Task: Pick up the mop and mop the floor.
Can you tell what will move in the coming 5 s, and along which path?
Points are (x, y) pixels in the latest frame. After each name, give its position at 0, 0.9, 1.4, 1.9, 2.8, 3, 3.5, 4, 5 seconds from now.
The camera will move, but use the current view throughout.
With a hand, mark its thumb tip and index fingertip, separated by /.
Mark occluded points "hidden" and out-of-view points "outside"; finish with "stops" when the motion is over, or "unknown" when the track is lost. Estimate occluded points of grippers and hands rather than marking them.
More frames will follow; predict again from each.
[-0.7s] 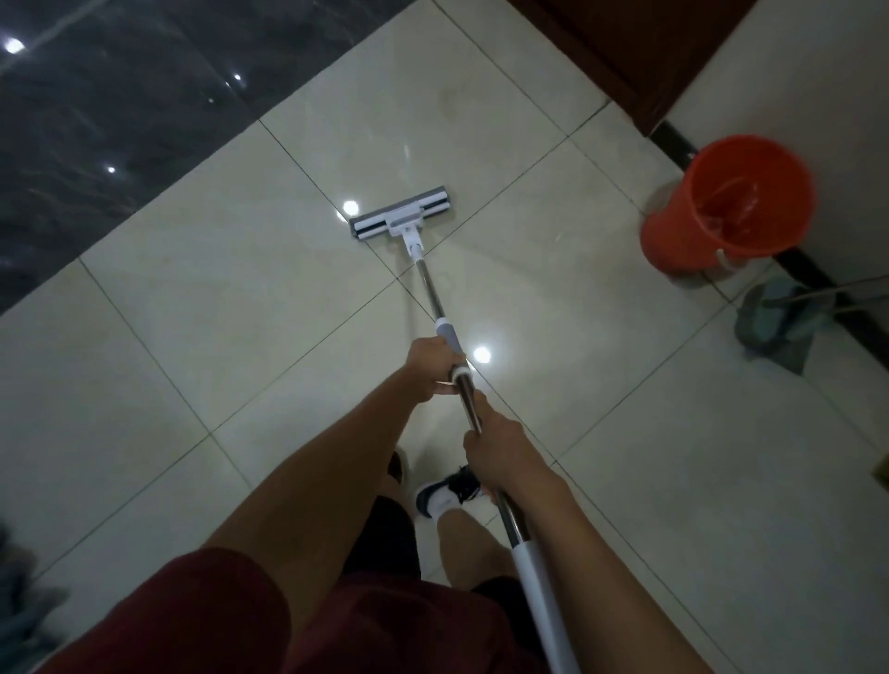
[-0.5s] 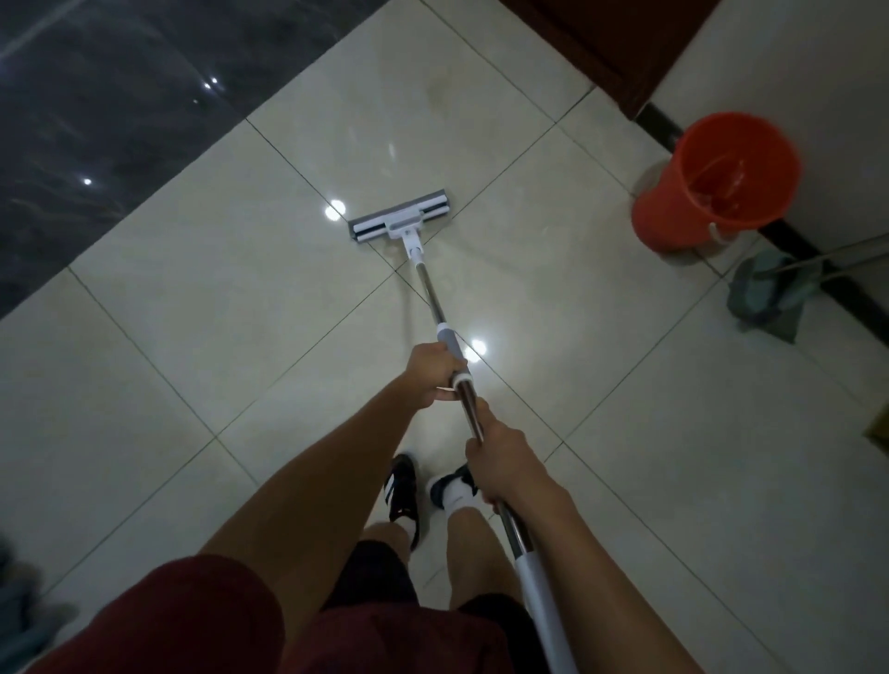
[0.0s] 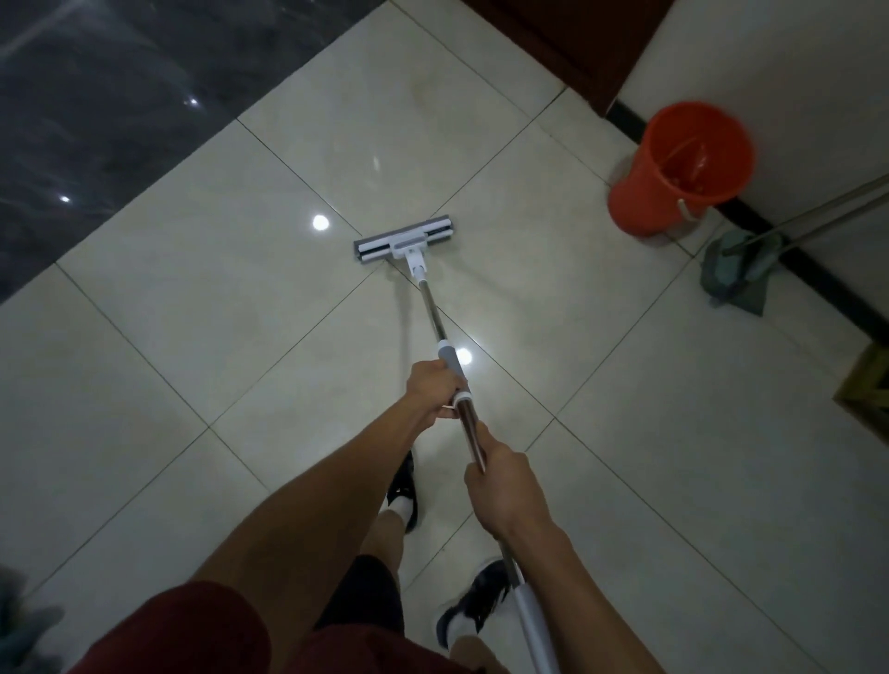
white sponge mop with metal handle: (463, 397) (454, 325) (464, 196) (462, 81) outside (459, 13) (545, 150) (610, 201) (754, 92)
left hand: (466, 388)/(462, 383) (455, 317)/(446, 308) (459, 189)/(459, 193) (455, 85)/(459, 89) outside/(441, 5) (462, 23)/(464, 22) (543, 155)/(545, 152) (599, 207)/(597, 208) (718, 121)/(704, 116)
right hand: (476, 462)/(476, 413) (453, 362)/(457, 335) (467, 209)/(468, 201) (468, 82)/(470, 74) outside (460, 17)/(467, 16) (554, 168)/(548, 162) (632, 217)/(622, 207) (826, 62)/(819, 65)

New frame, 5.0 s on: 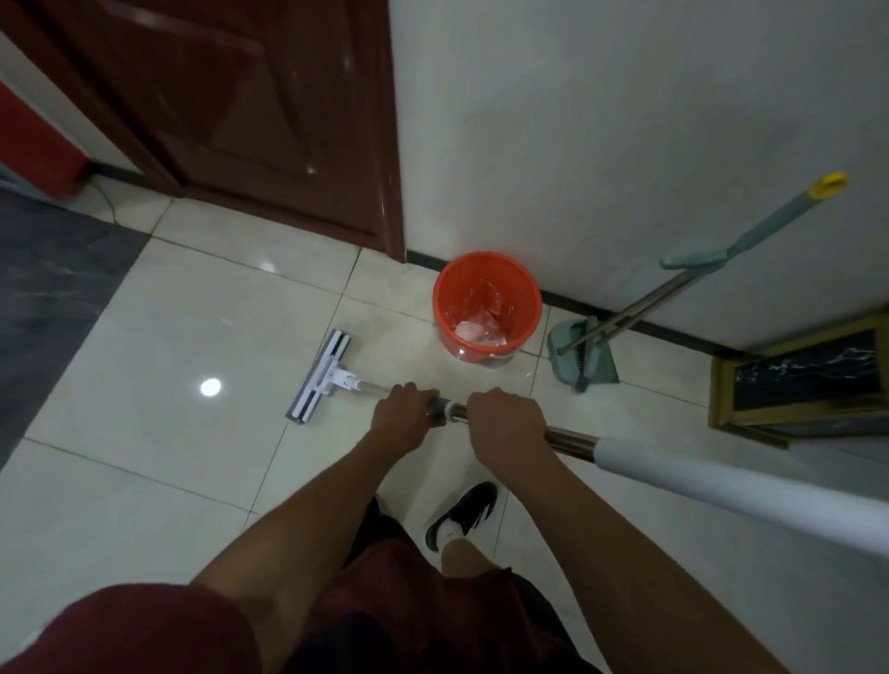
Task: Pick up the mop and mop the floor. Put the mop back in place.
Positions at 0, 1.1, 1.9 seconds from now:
white sponge mop with metal handle: (453, 411) (406, 170) (407, 52)
left hand: (444, 418)/(435, 401) (410, 198)/(405, 191) (416, 84)/(414, 82)
right hand: (483, 421)/(482, 410) (412, 122)/(413, 123) (412, 3)/outside

